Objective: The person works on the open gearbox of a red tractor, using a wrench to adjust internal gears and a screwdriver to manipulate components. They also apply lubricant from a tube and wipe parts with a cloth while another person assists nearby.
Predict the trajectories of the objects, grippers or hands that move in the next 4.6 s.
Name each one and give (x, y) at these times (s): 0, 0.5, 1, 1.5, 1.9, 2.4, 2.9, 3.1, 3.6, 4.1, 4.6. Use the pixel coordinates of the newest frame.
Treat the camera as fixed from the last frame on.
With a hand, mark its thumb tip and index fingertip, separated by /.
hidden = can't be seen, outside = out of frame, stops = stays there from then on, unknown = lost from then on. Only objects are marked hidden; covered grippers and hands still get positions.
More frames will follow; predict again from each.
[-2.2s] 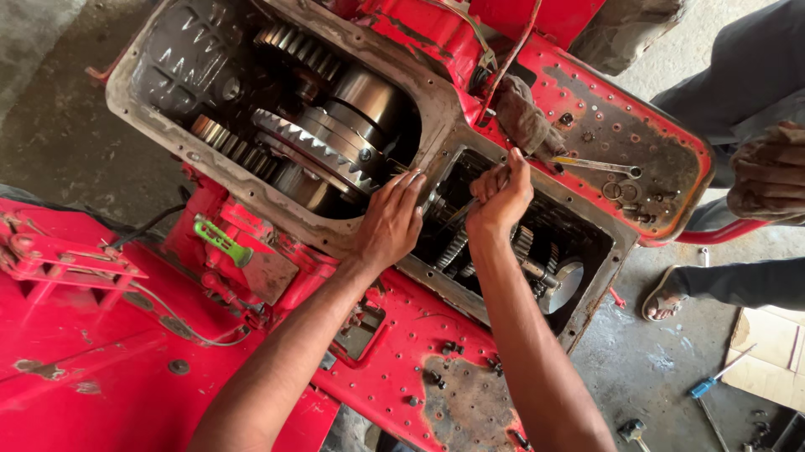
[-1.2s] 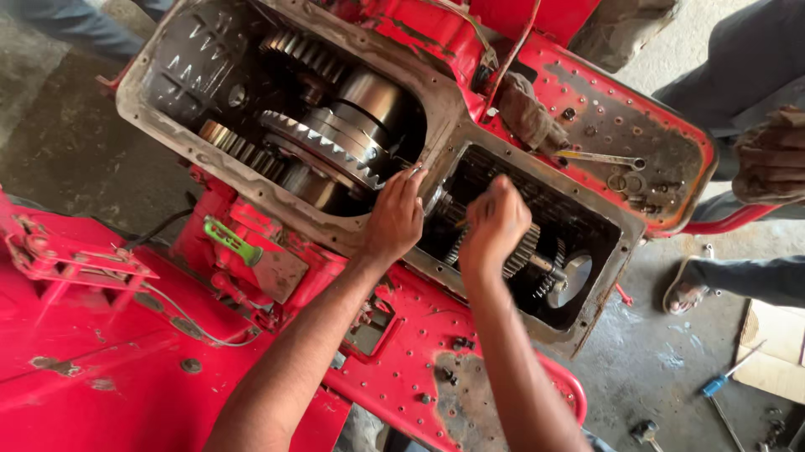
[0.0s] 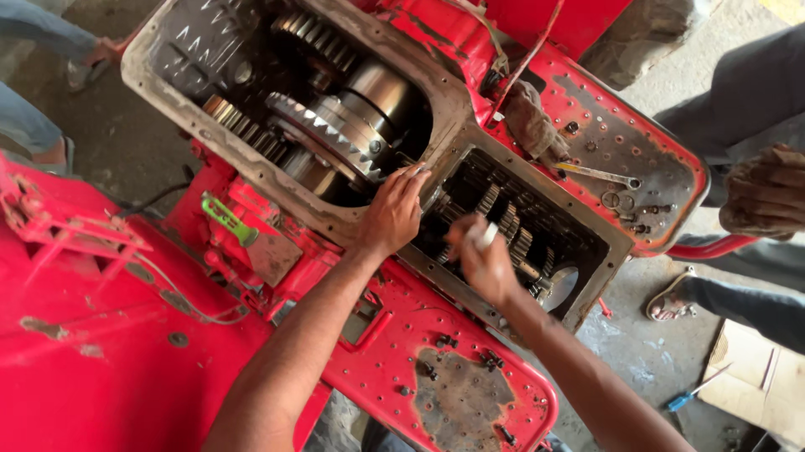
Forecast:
long silver ring wrench with yellow label: (478, 236) (492, 194) (502, 188) (439, 277) (492, 201) (450, 275) (493, 188) (492, 189) (441, 279) (463, 371) (438, 374)
right hand: (459, 235)/(458, 234) (483, 182)/(480, 192) (493, 178)/(491, 182) (428, 272)/(429, 267) (489, 186)/(487, 194) (436, 276)/(438, 273) (490, 171)/(491, 181) (494, 167)/(494, 173) (432, 277)/(439, 267) (433, 322)/(436, 319) (412, 327)/(420, 313)

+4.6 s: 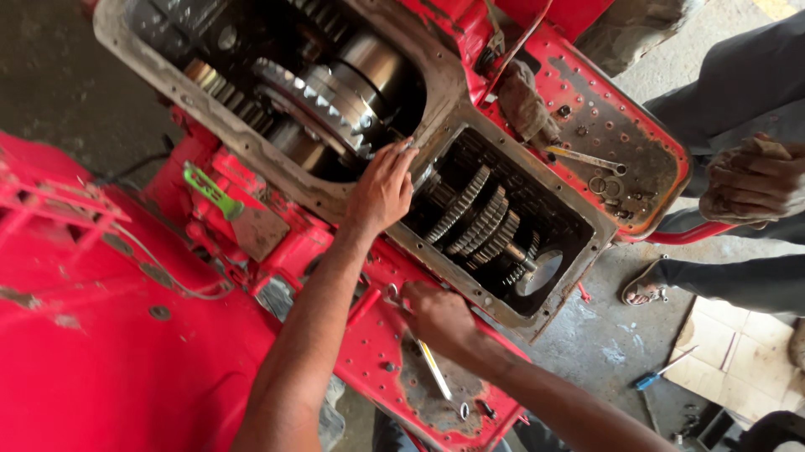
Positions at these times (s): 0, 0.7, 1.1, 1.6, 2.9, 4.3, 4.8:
long silver ring wrench with yellow label: (425, 352) (422, 300) stops
left hand: (407, 173)/(415, 145) (408, 169)/(419, 136) (410, 169)/(420, 136) (412, 163)/(424, 128) (405, 166)/(419, 137) stops
right hand: (399, 307)/(407, 294) (383, 204)/(388, 208) (386, 211)/(385, 214) (388, 217)/(389, 221) (383, 210)/(383, 215) stops

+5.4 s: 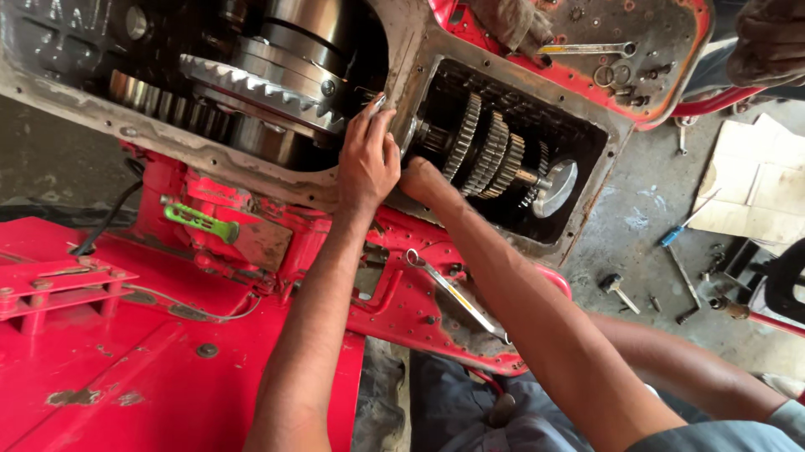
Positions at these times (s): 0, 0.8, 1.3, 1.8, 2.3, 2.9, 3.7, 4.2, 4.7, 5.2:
right hand: (385, 173)/(390, 176) (372, 163)/(366, 162) (378, 153)/(379, 166) (386, 153)/(382, 163) (381, 140)/(378, 153) (387, 140)/(383, 150) (395, 139)/(391, 146) (389, 146)/(383, 156) (389, 142)/(383, 152) (389, 139)/(384, 147)

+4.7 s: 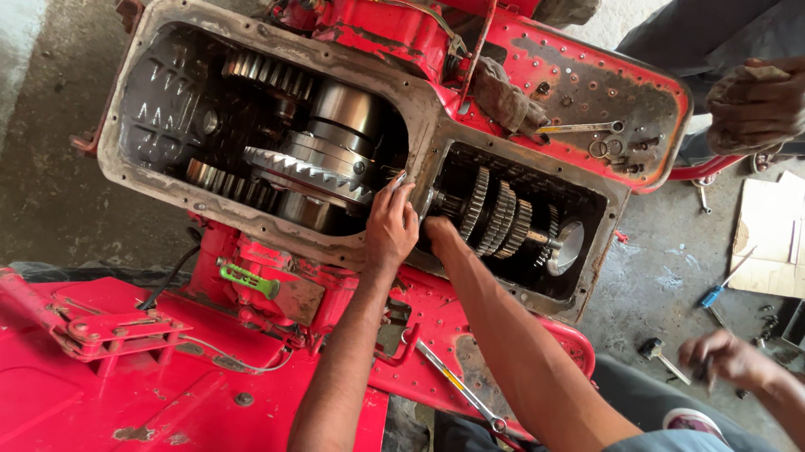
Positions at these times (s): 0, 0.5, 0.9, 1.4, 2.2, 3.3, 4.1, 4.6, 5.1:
left hand: (410, 196)/(413, 173) (410, 196)/(414, 173) (410, 196)/(414, 173) (410, 194)/(415, 171) (395, 201)/(402, 179) (411, 184)/(391, 157) (412, 164)/(398, 160) stops
right hand: (412, 209)/(407, 219) (413, 207)/(408, 214) (415, 208)/(410, 216) (413, 212)/(411, 219) (539, 185)/(535, 186) (431, 209)/(437, 189) (441, 194)/(436, 182) (436, 199)/(436, 190) (433, 203)/(436, 186)

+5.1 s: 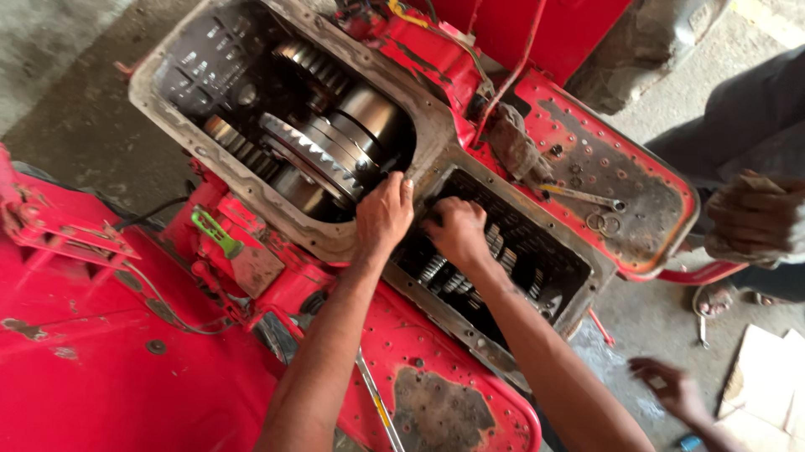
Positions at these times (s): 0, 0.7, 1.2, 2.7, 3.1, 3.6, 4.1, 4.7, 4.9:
right hand: (425, 228)/(433, 214) (429, 233)/(439, 221) (435, 229)/(448, 212) (430, 238)/(447, 225) (436, 234)/(452, 227) (438, 222)/(458, 215) (432, 227)/(453, 214) (421, 230)/(437, 210) (421, 230)/(437, 216)

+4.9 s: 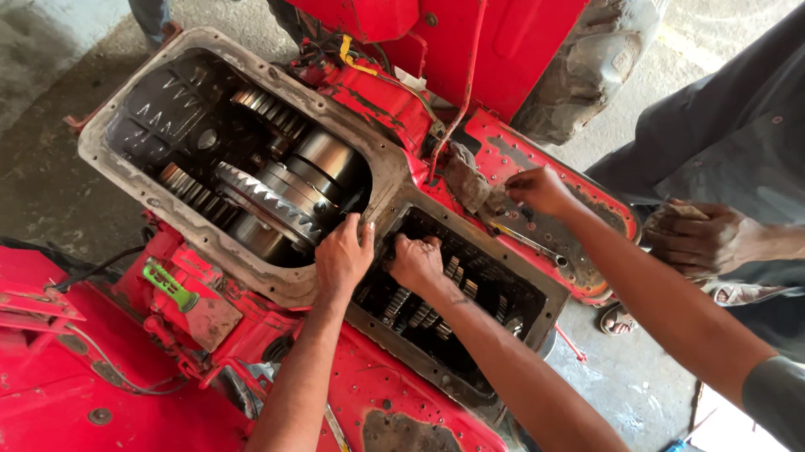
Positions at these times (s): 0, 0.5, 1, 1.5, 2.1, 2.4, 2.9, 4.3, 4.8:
small dark metal nut: hidden hidden hidden hidden hidden hidden hidden (540, 341) (512, 346)
left hand: (370, 223)/(358, 218) (369, 223)/(358, 218) (367, 222)/(354, 216) (374, 226)/(362, 219) (380, 232)/(368, 225) (383, 238)/(371, 228) (382, 237)/(369, 225) (304, 212)/(294, 205) unknown
right hand: (389, 265)/(404, 250) (394, 262)/(400, 245) (391, 262)/(394, 240) (395, 271)/(409, 246) (402, 279)/(408, 270) (405, 286)/(419, 263) (406, 287)/(416, 267) (549, 342)/(543, 337) (507, 345)/(505, 338)

